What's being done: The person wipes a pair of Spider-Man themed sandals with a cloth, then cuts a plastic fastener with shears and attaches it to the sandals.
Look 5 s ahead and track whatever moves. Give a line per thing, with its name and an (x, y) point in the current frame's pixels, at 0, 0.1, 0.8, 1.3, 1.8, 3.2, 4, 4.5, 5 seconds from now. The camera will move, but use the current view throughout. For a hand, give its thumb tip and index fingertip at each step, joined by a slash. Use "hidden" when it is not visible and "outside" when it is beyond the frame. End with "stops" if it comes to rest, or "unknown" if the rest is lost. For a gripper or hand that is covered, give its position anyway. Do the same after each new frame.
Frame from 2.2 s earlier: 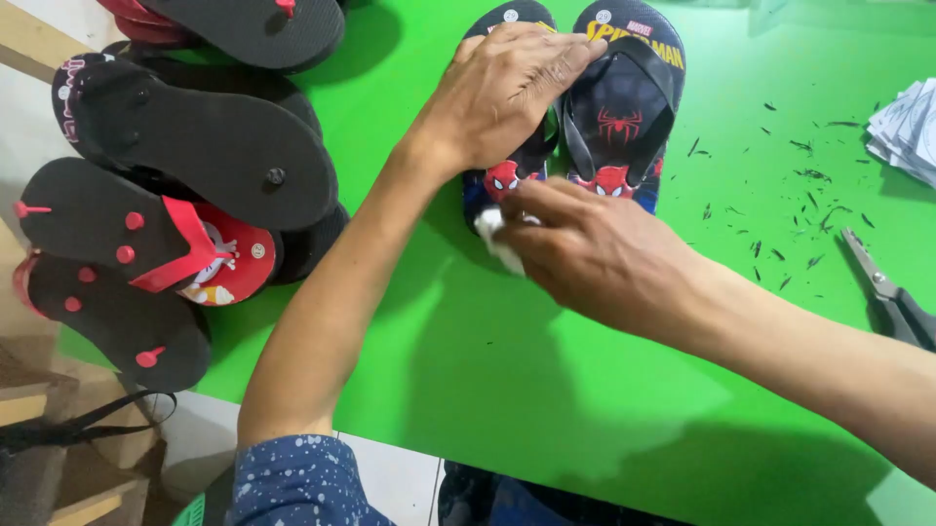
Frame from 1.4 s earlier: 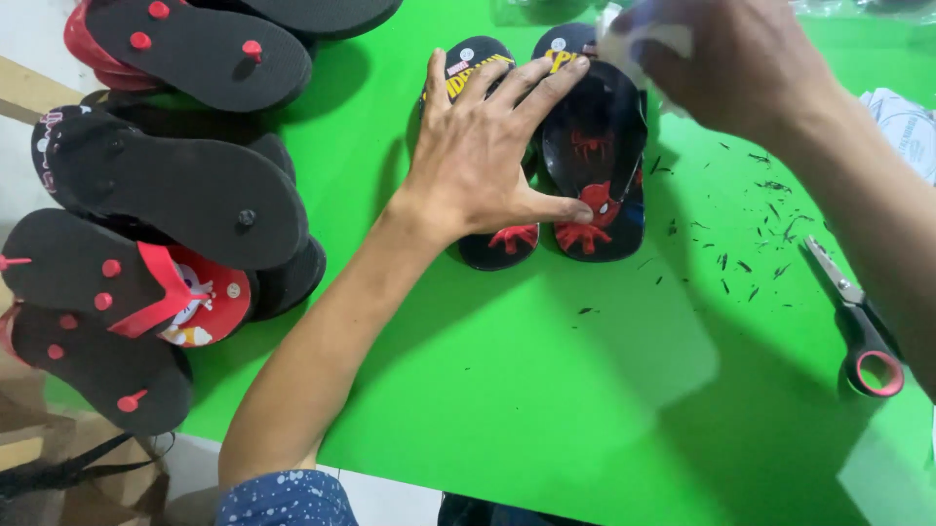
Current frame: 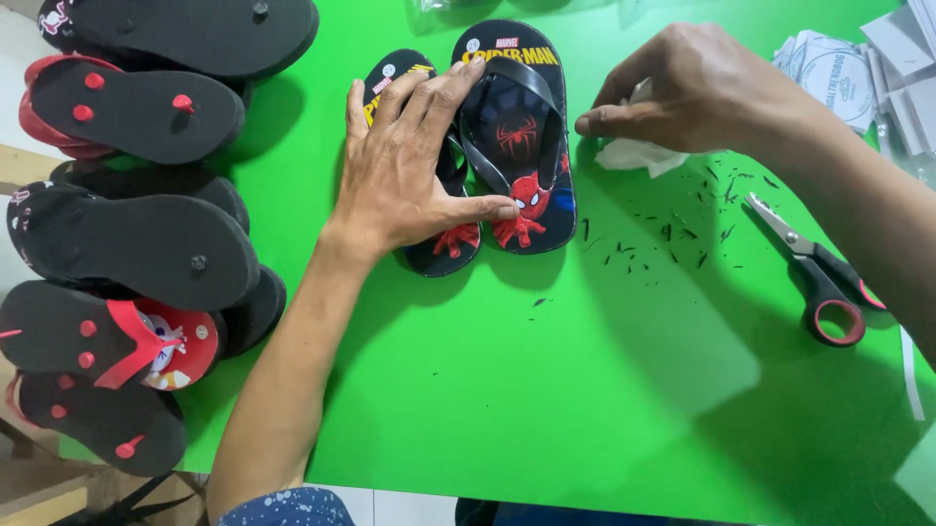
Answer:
Spider-Man flip-flop (left foot): (420, 161) (420, 160) (417, 160) (403, 157) (407, 86) (408, 93) (317, 102) (330, 84) (360, 125)
Spider-Man flip-flop (right foot): (516, 137) (516, 137) (516, 137) (503, 143) (479, 163) (481, 162) (412, 122) (409, 121) (458, 152)
white wiping cloth: (641, 146) (643, 157) (647, 135) (597, 176) (527, 95) (552, 174) (612, 208) (474, 245) (627, 152)
left hand: (519, 212)/(477, 64) (519, 213)/(476, 64) (518, 215)/(475, 65) (480, 153)/(417, 159) (431, 147)/(417, 122) (433, 142)/(419, 113) (344, 106)/(318, 120) (339, 106)/(312, 123) (409, 141)/(377, 161)
right hand: (576, 116)/(602, 117) (573, 124)/(572, 125) (598, 89)/(599, 91) (535, 134)/(544, 122) (534, 109)/(525, 83) (543, 190)/(530, 184) (619, 298)/(586, 260) (494, 308)/(443, 267) (665, 224)/(604, 182)

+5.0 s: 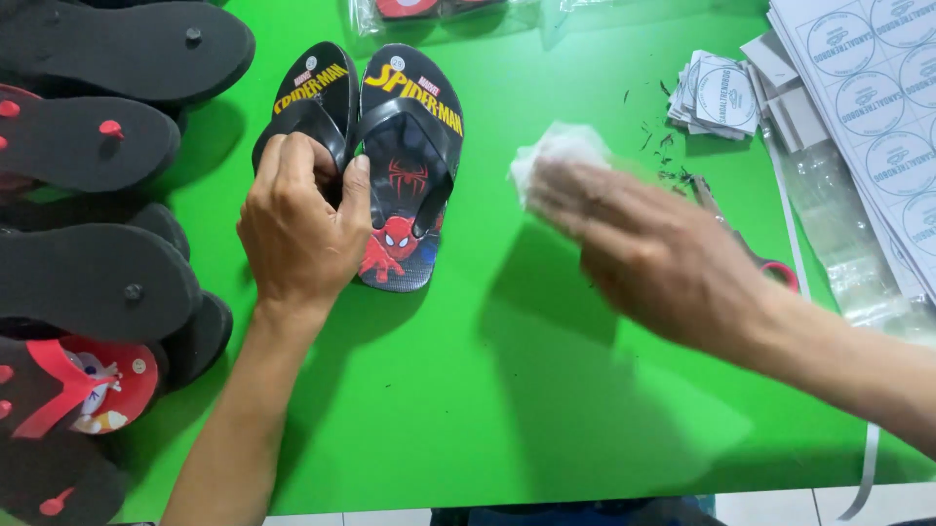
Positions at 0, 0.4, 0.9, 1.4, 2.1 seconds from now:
Spider-Man flip-flop (left foot): (307, 146) (322, 150) (336, 171) (356, 166) (356, 160)
Spider-Man flip-flop (right foot): (407, 169) (418, 170) (431, 173) (453, 172) (455, 171)
white wiping cloth: (559, 161) (644, 204) (480, 330) (646, 277) (646, 277)
left hand: (356, 160)/(326, 180) (369, 159)/(338, 187) (395, 168)/(364, 190) (415, 162)/(387, 186) (431, 190)/(392, 200)
right hand: (597, 223)/(540, 189) (663, 285)/(610, 243) (509, 396)/(455, 362) (784, 231)/(792, 142) (886, 127)/(919, 78)

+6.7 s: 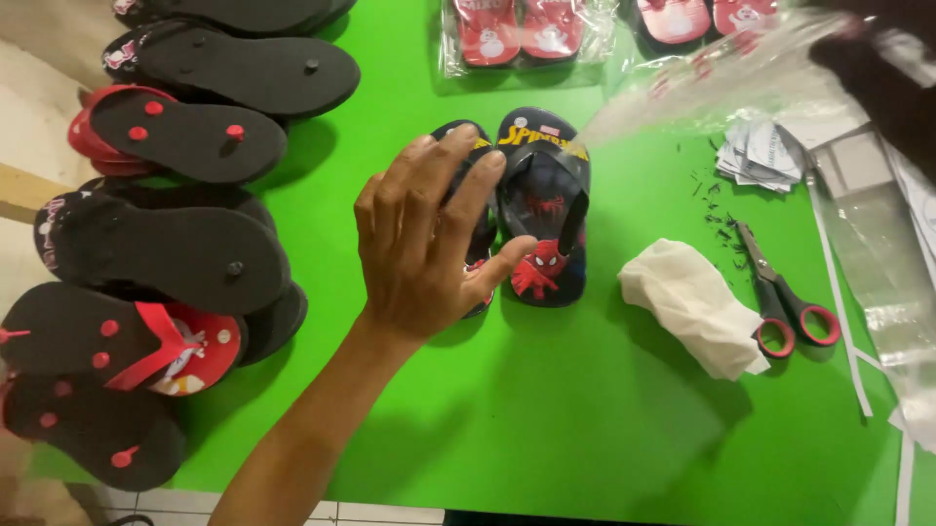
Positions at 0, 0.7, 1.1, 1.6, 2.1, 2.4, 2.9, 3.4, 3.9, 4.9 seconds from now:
clear bag of plastic loop pins: (717, 80) (532, 138) (535, 150) (488, 133) (472, 121) (418, 101) (371, 163) (367, 179) stops
thin plastic loop fastener: hidden hidden hidden hidden (580, 83) (605, 114) (646, 164) (685, 212) (658, 231) (747, 235)
black and red scissors: (777, 292) (777, 292) (777, 292) (777, 292) (777, 292) (777, 292) (777, 292) (777, 292) (765, 293) (838, 309)
left hand: (540, 237)/(492, 162) (458, 197)/(444, 155) (457, 198)/(451, 156) (422, 177)/(413, 143) (402, 172)/(391, 132) (359, 181)/(347, 137) (368, 243)/(344, 166) (628, 234)/(640, 209) (650, 238)/(649, 232) (778, 262)/(769, 250)
right hand: (750, 66)/(726, 23) (695, 87)/(641, 89) (615, 151)/(607, 119) (595, 91)/(595, 83) (614, 58)/(643, 58) outside/(743, 44) (794, 51)/(785, 82) (800, 197)/(788, 198) (763, 344)/(778, 278) (893, 350)/(816, 287)

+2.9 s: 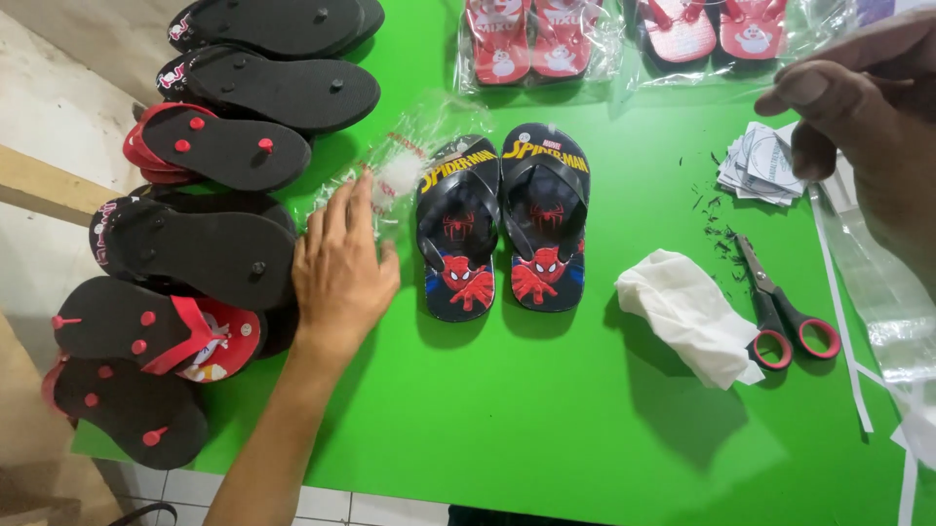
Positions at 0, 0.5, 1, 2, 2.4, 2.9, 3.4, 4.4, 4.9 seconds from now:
thin plastic loop fastener: (635, 175) (673, 220) (646, 238) (744, 246) (747, 235) (774, 256) (800, 277) (810, 274) (760, 240)
black and red scissors: (772, 302) (772, 302) (772, 305) (841, 322) (849, 318) outside (925, 270) (920, 270) (829, 298)
left hand: (383, 247)/(363, 175) (611, 239)/(622, 216) (638, 244)/(638, 238) (775, 273)/(766, 261) (787, 269)/(817, 234) (787, 244)/(745, 253) (818, 273)/(798, 243) (819, 284)/(817, 270) (768, 243)/(769, 242)
right hand: (787, 69)/(781, 99) (790, 209)/(780, 209) (767, 357)/(785, 291) (895, 364)/(819, 300) (894, 367)/(831, 302) (846, 323)/(866, 274) (823, 295)/(856, 250) (824, 297)/(854, 251) (788, 327)/(852, 270)

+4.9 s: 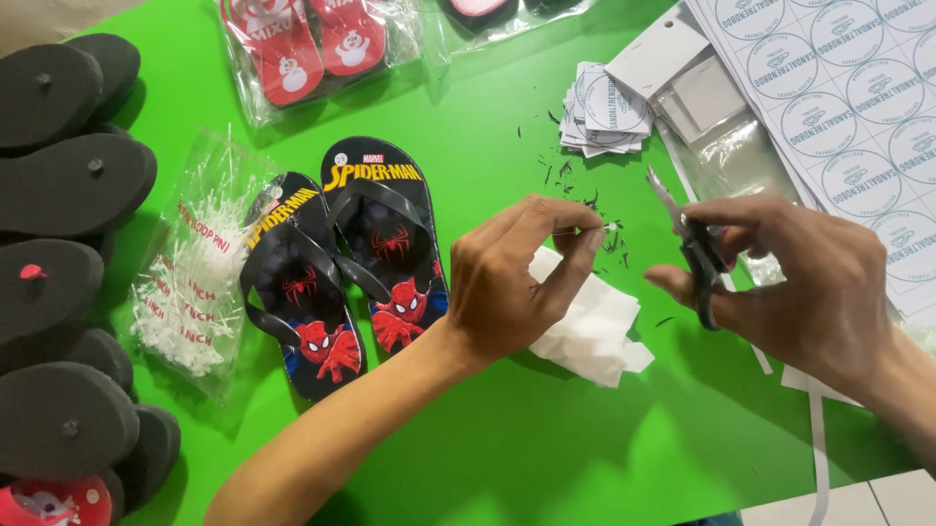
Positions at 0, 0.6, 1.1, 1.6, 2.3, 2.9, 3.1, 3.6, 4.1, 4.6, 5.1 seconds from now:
thin plastic loop fastener: (585, 229) (583, 231) (590, 232) (586, 232) (587, 229) (583, 239) (578, 248) (578, 238) (574, 234) (577, 224) (573, 277)
black and red scissors: (693, 248) (661, 265) (662, 268) (661, 267) (660, 268) (661, 271) (661, 274) (659, 277) (659, 278) (657, 280) (690, 267)
left hand: (594, 231)/(595, 229) (594, 246)/(584, 253) (596, 249)/(595, 246) (592, 239)/(587, 235) (592, 233)/(591, 227) (601, 241)/(600, 230) (608, 245)/(609, 237) (603, 245)/(607, 236) (603, 246)/(604, 235) (601, 240)/(600, 231) (614, 252)/(611, 243)
right hand: (664, 289)/(705, 215) (637, 270)/(658, 222) (643, 272)/(657, 228) (646, 268)/(652, 236) (640, 281)/(656, 236) (634, 292)/(651, 241) (634, 294)/(652, 243) (632, 302)/(654, 248) (634, 292)/(655, 250) (631, 311)/(653, 249) (649, 309)/(670, 236)

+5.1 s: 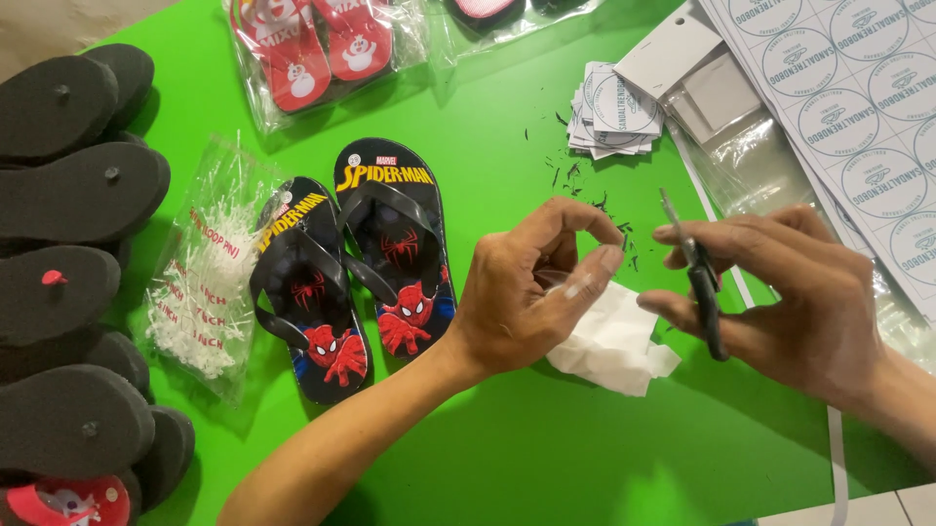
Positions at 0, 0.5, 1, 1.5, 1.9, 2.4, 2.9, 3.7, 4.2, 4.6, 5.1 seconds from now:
thin plastic loop fastener: (573, 285) (653, 284) (642, 279) (585, 230) (580, 211) (595, 210) (580, 175) (641, 192) (669, 160) (684, 199) (698, 213)
black and red scissors: (696, 272) (740, 255) (751, 259) (768, 268) (714, 295) (698, 291) (672, 293) (680, 287) (686, 278) (682, 290) (684, 293)
left hand: (615, 259)/(613, 250) (635, 280)/(612, 284) (644, 282)/(618, 244) (658, 285)/(651, 265) (635, 271)/(637, 268) (624, 262)/(626, 257) (603, 262)/(612, 263) (606, 252)/(606, 274) (619, 266)/(625, 248) (617, 273)/(622, 258) (616, 275)/(616, 257)
right hand: (655, 315)/(675, 240) (681, 309)/(679, 244) (680, 298)/(698, 236) (672, 289)/(728, 239) (653, 301)/(688, 258) (648, 311)/(674, 256) (655, 287)/(659, 250) (684, 262)/(666, 243) (659, 282)/(674, 245) (644, 294)/(663, 250) (650, 297)/(671, 254)

